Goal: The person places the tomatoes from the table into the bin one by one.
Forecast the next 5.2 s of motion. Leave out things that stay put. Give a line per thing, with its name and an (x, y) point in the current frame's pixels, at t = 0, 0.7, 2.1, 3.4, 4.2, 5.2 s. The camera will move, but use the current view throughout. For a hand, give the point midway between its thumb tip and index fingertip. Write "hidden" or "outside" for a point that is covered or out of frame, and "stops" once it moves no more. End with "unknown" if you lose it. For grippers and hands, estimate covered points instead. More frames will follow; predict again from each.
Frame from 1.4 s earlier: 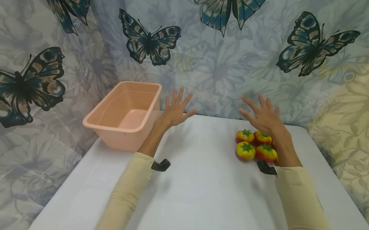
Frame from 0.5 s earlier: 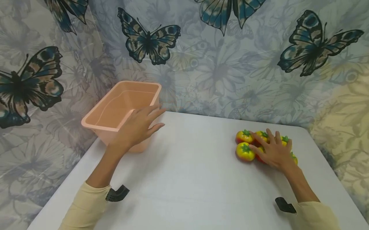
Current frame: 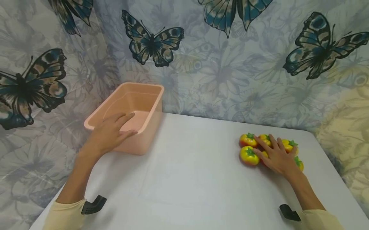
peach plastic bin: (128, 116) (136, 119) (207, 124) stops
left hand: (139, 123) (141, 142) (218, 145) (206, 143) (190, 116) (189, 117)

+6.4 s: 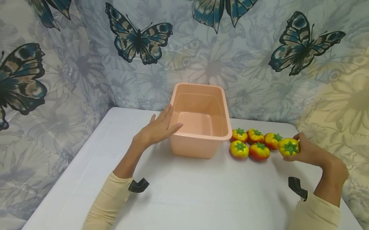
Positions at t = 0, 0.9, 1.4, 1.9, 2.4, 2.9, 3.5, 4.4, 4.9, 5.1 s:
yellow-red tomato: (289, 148) (261, 122) (234, 109) (215, 115) (201, 119) (179, 126) (179, 126) (179, 126) (179, 126) hidden
right hand: (295, 149) (262, 124) (234, 108) (218, 112) (216, 111) (229, 108) (257, 107) (288, 116) (289, 122) (289, 125)

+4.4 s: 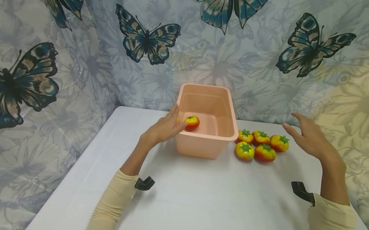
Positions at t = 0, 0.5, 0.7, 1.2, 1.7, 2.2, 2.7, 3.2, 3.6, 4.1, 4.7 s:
yellow-red tomato: (280, 143) (280, 143) (280, 143) (280, 143) (278, 143) (278, 143) (287, 140) (293, 130) (290, 125) (284, 122) (274, 118)
right hand: (295, 118) (296, 125) (296, 127) (293, 134) (289, 139) (288, 143) (295, 142) (302, 130) (294, 123) (286, 119) (277, 114)

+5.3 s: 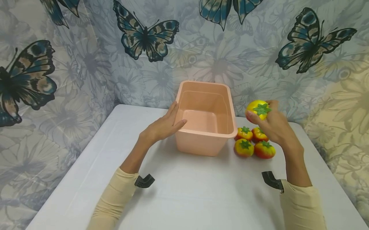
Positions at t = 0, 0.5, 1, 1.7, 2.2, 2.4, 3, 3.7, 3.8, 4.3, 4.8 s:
yellow-red tomato: (258, 112) (236, 105) (201, 130) stops
right hand: (262, 107) (242, 100) (230, 108) (241, 109) (252, 114) (254, 118) (264, 131) (273, 144) (273, 145) (272, 148) (275, 154)

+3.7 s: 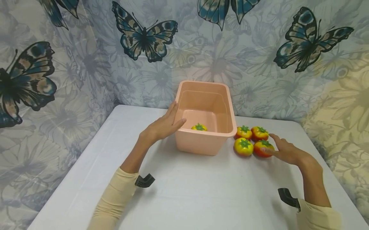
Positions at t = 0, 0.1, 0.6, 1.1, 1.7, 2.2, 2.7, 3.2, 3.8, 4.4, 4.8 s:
yellow-red tomato: (264, 149) (264, 149) (263, 148) (265, 151) (265, 136) (265, 126) (264, 122) (260, 118) (255, 115) (249, 114) (230, 111)
right hand: (272, 142) (273, 144) (272, 147) (274, 152) (270, 137) (266, 126) (266, 120) (259, 114) (259, 110) (254, 108) (239, 101)

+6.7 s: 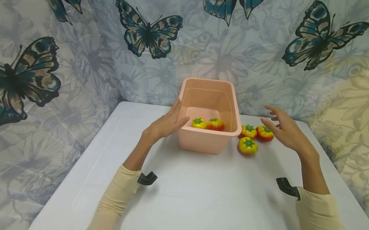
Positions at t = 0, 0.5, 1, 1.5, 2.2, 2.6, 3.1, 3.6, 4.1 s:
yellow-red tomato: (265, 134) (265, 134) (265, 133) (265, 133) (275, 131) (273, 127) (270, 123) (271, 119) (269, 114)
right hand: (268, 113) (273, 123) (273, 132) (273, 135) (282, 132) (279, 127) (271, 122) (273, 115) (268, 113)

